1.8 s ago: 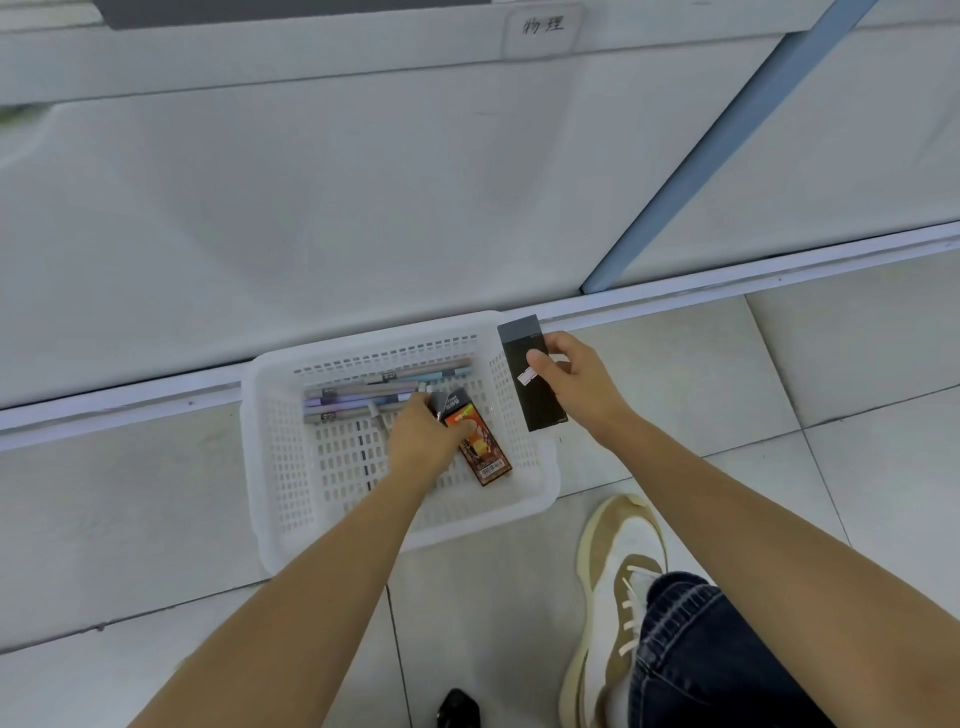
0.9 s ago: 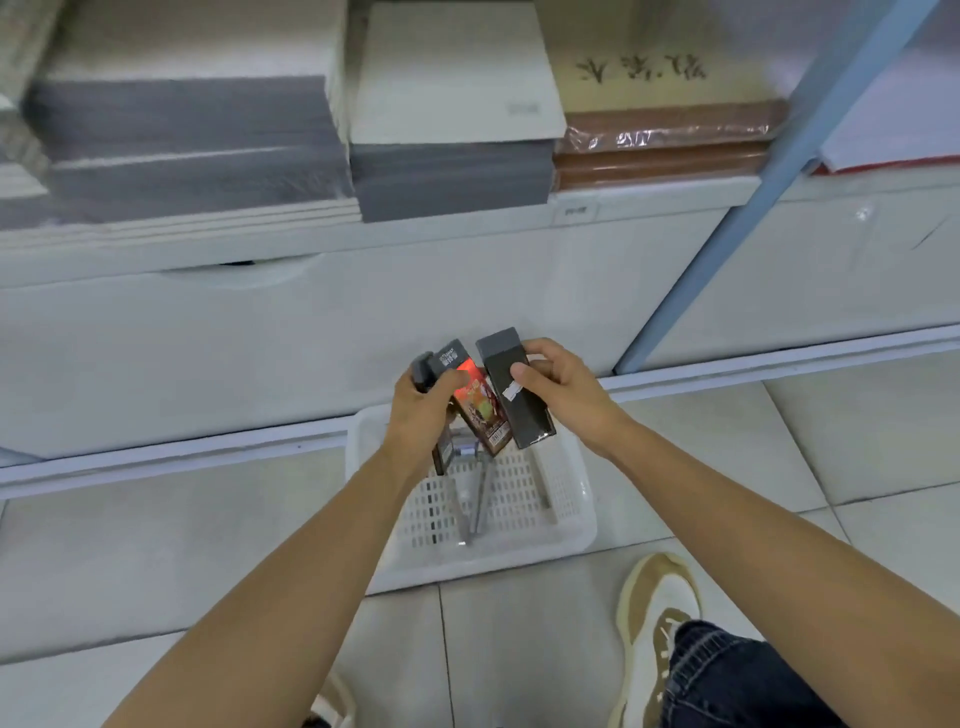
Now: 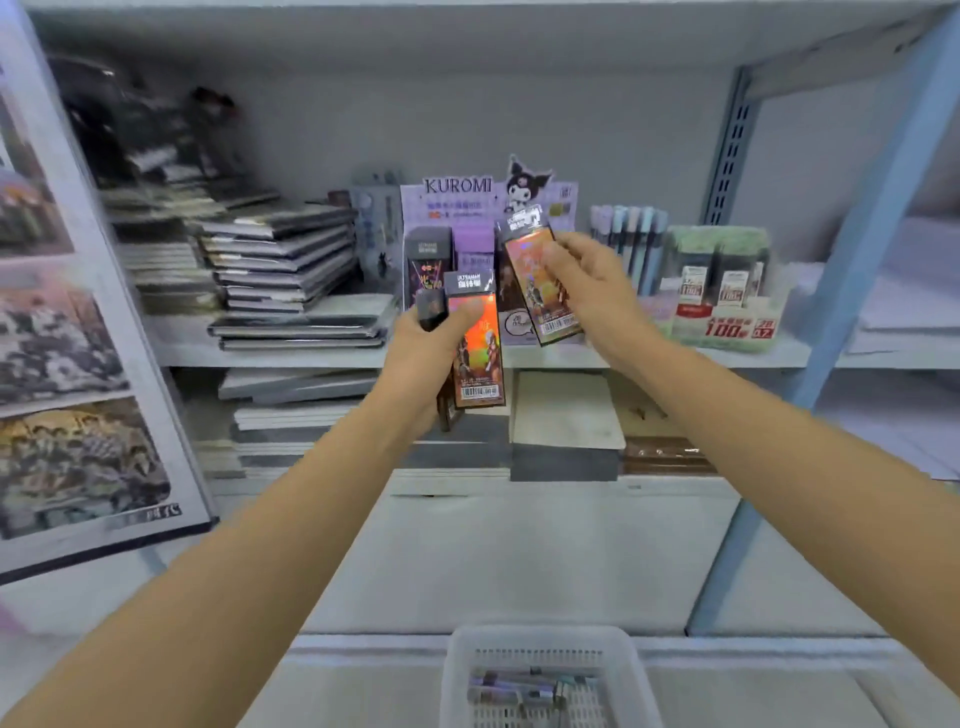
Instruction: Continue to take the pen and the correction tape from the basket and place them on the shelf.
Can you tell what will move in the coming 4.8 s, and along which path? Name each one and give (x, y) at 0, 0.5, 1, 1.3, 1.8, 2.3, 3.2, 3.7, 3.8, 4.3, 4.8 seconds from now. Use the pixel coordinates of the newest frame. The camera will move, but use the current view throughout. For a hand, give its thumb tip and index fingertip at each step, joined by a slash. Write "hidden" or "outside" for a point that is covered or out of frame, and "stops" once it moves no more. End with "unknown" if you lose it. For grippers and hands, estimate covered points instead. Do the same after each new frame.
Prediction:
orange-label dark refill case: (540, 279) (526, 245) (518, 270) stops
orange-label dark refill case: (474, 341) (460, 289) (450, 289) (462, 287) (540, 258) (575, 201) (554, 252) (562, 252) (562, 252) (562, 252) hidden
black holographic refill case: (438, 360) (427, 311) (417, 313) (426, 312) (487, 301) (498, 295) (489, 292) (507, 288) (517, 285) (582, 217) (560, 259)
left hand: (481, 305)/(477, 299) (464, 265)/(463, 255) (455, 267)/(448, 257) (468, 264)/(458, 254) (518, 229)/(531, 251) (497, 233)/(525, 247) (488, 243)/(505, 244) (505, 235)/(508, 248) (515, 234)/(515, 248) (531, 347)/(538, 305) (519, 352)/(537, 308)
right hand: (545, 248)/(529, 248) (538, 223)/(546, 185) (525, 250)/(527, 223) (527, 244)/(525, 238) (550, 216)/(538, 207) (590, 165)/(581, 159) (548, 223)/(545, 218) (538, 204)/(532, 204) (529, 222)/(519, 215) (599, 177)/(593, 172) (565, 223)/(562, 222)

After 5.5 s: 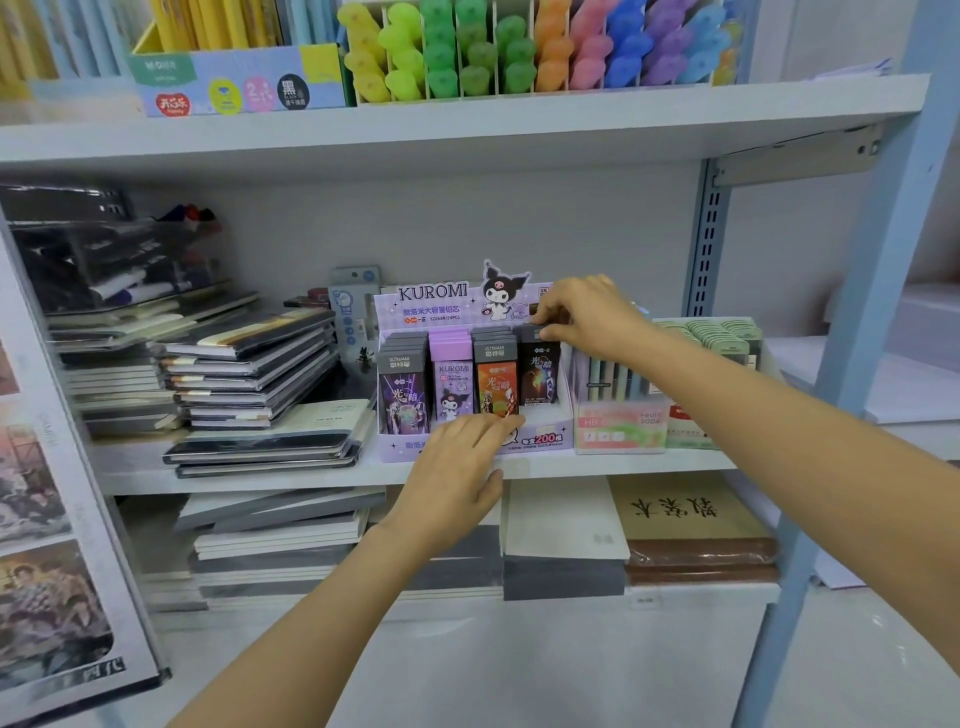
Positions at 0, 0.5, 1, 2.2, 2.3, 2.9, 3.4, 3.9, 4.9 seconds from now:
gray pen with white tip: hidden hidden hidden hidden hidden (549, 700) (604, 446) (629, 332) hidden
blue-lilac gradient pen: hidden hidden outside outside outside outside (531, 529) (550, 412) (574, 416)
gray pen with white tip: hidden hidden hidden hidden hidden hidden hidden (527, 419) (546, 416)
left hand: (499, 464)/(519, 414) (467, 549)/(483, 510) outside outside outside (550, 697)/outside (539, 490)/(556, 486) (552, 361)/(571, 382) (581, 358)/(597, 372)
right hand: (538, 328)/(532, 316) (513, 419)/(501, 423) outside outside outside (539, 643)/(532, 676) (622, 403)/(606, 401) (641, 294)/(637, 303) (581, 332)/(574, 336)

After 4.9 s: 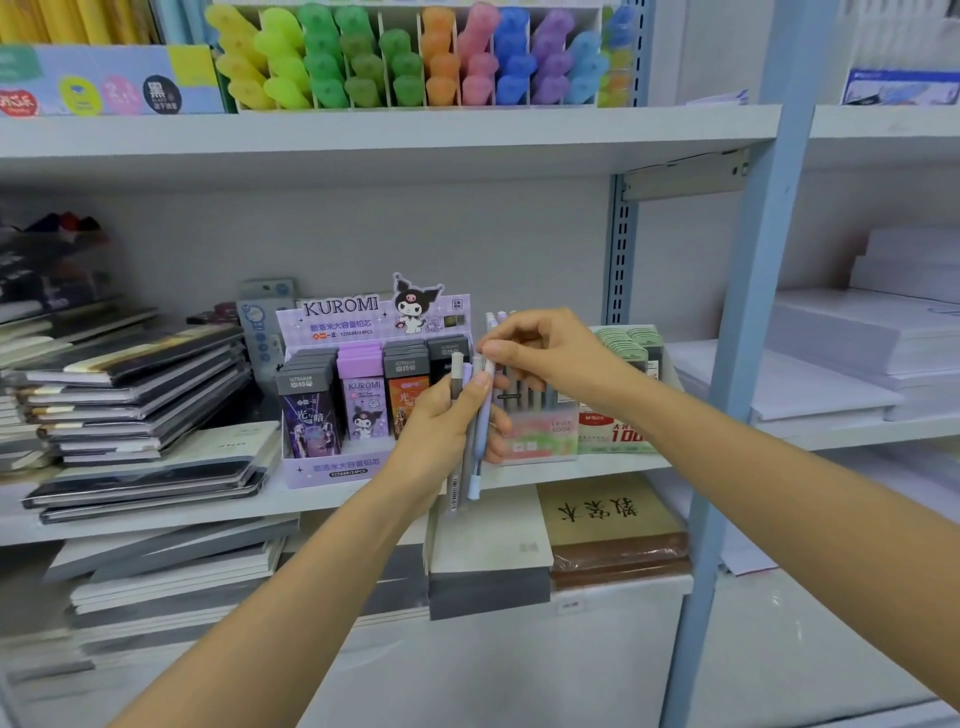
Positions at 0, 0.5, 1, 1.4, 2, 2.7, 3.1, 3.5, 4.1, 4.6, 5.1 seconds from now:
blue-lilac gradient pen: (482, 429) (477, 366) (522, 343) (525, 332) (534, 360) (537, 373) hidden hidden hidden hidden hidden
gray pen with white tip: (463, 432) (414, 413) (465, 406) (464, 408) (464, 408) (479, 405) (566, 318) (546, 359) (539, 367) hidden hidden
purple gradient pen: hidden hidden (456, 415) (455, 411) (454, 418) (466, 421) (468, 423) (475, 416) (472, 413) (516, 412) (551, 340)
gray pen with white tip: (454, 431) (400, 419) (446, 415) (444, 411) (444, 417) (457, 422) (454, 422) (462, 424) (457, 420) (498, 416) (481, 419)
left hand: (485, 371)/(505, 384) (442, 349)/(444, 377) (511, 366)/(501, 364) (507, 373)/(501, 374) (461, 364)/(485, 367) (484, 367)/(509, 383) (481, 363)/(506, 380) (484, 377)/(508, 387) (481, 380)/(505, 392) (522, 374)/(548, 388) (503, 362)/(522, 381)
right hand: (485, 345)/(480, 349) (539, 370)/(525, 373) (515, 342)/(513, 332) (552, 266)/(533, 262) (531, 312)/(525, 317) (504, 311)/(496, 312) (600, 245)/(588, 255) (556, 307)/(549, 318) (535, 319)/(541, 317) (518, 326)/(499, 328) (572, 268)/(563, 280)

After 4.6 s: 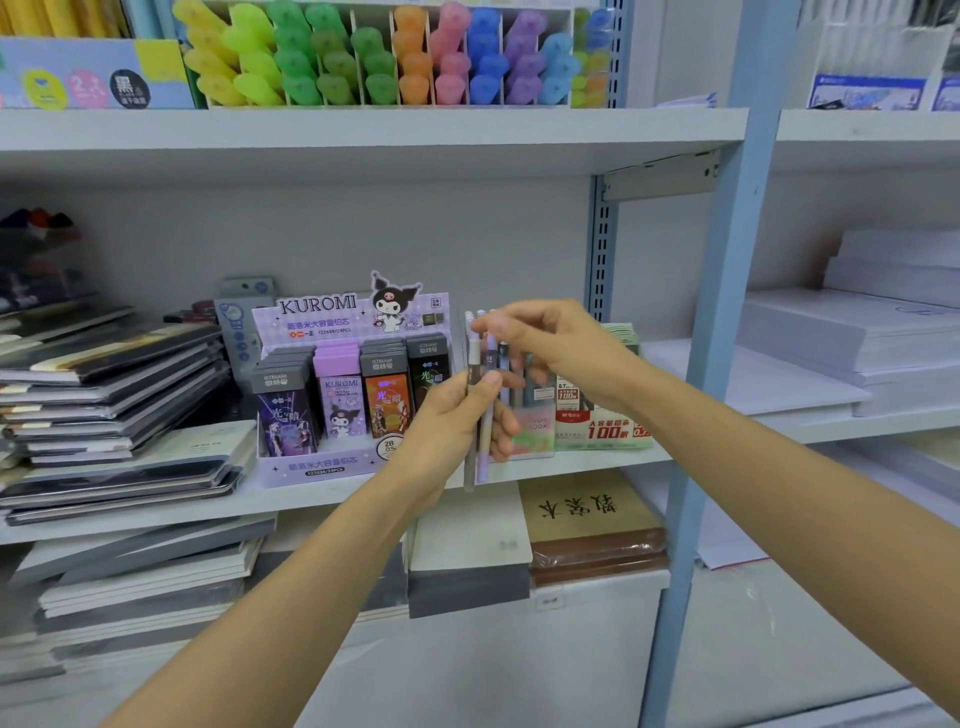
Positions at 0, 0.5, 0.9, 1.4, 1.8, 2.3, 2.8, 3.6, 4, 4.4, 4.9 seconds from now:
purple gradient pen: (487, 408) (521, 337) (551, 337) (534, 353) (532, 363) hidden hidden hidden hidden hidden hidden
gray pen with white tip: (473, 413) (457, 417) (464, 401) (470, 408) (472, 415) (520, 348) (540, 356) hidden hidden hidden hidden
left hand: (497, 371)/(522, 385) (477, 359)/(498, 378) (469, 375)/(494, 385) (480, 389)/(496, 386) (483, 389)/(482, 388) (483, 397)/(474, 362) (499, 440)/(494, 369) (491, 486)/(501, 442) outside outside outside
right hand: (491, 323)/(474, 325) (545, 266)/(537, 278) (559, 287)/(553, 292) (531, 313)/(535, 300) (530, 315)/(530, 304) (549, 279)/(534, 296) (541, 314)/(537, 331) (538, 427)/(534, 425) outside outside outside

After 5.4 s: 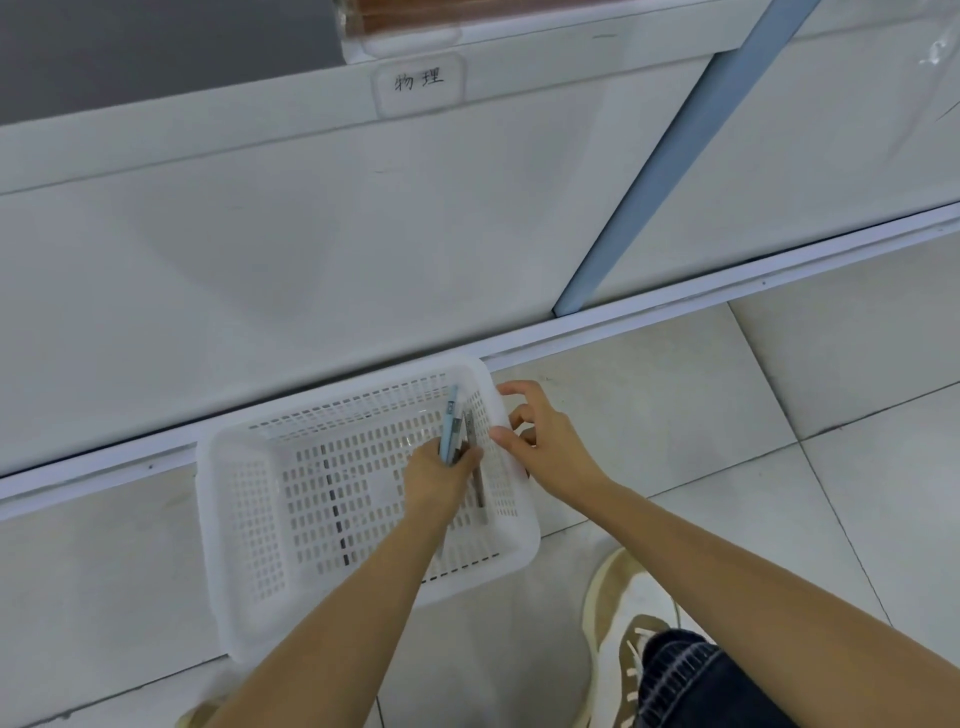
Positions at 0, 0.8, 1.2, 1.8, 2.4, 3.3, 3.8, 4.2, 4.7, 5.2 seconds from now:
gray pen with white tip: (477, 468) (361, 329) hidden hidden hidden hidden hidden hidden hidden hidden
light blue pen: (449, 428) (111, 332) hidden hidden hidden hidden hidden hidden hidden hidden
left hand: (476, 447)/(469, 460) (245, 387)/(242, 383) unknown
right hand: (493, 425)/(499, 389) (436, 281)/(434, 277) unknown

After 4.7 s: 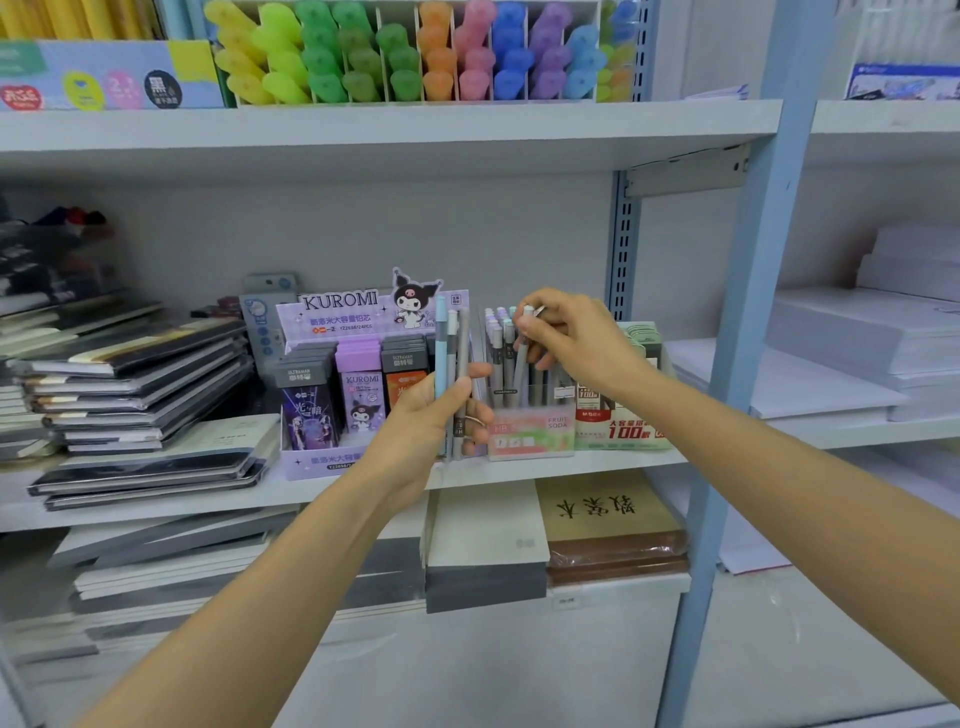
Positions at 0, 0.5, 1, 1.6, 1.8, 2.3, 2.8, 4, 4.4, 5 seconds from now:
gray pen with white tip: (462, 383) (472, 386) (504, 360) (507, 417) (528, 437) (569, 318) (545, 356) hidden hidden hidden
gray pen with white tip: (451, 384) (458, 387) (408, 379) (445, 366) (490, 371) (470, 376) (464, 387) (504, 387) (575, 302) (561, 352)
light blue pen: (441, 368) (450, 366) (396, 371) (433, 358) (481, 356) (462, 354) (456, 371) (490, 374) (478, 375) (475, 384)
left hand: (466, 376)/(492, 369) (476, 376)/(498, 382) (451, 371)/(449, 392) (482, 368)/(490, 376) (519, 383)/(520, 396) (464, 355)/(492, 378) (460, 370)/(490, 391) (501, 383)/(526, 385) (469, 381)/(500, 394) (482, 385)/(498, 387)
right hand: (521, 318)/(513, 317) (509, 300)/(504, 288) (552, 335)/(541, 328) (527, 436)/(516, 431) (528, 361)/(513, 354) (614, 255)/(611, 260) (552, 313)/(549, 315) (525, 316)/(514, 316) (621, 244)/(611, 249) (567, 310)/(559, 310)

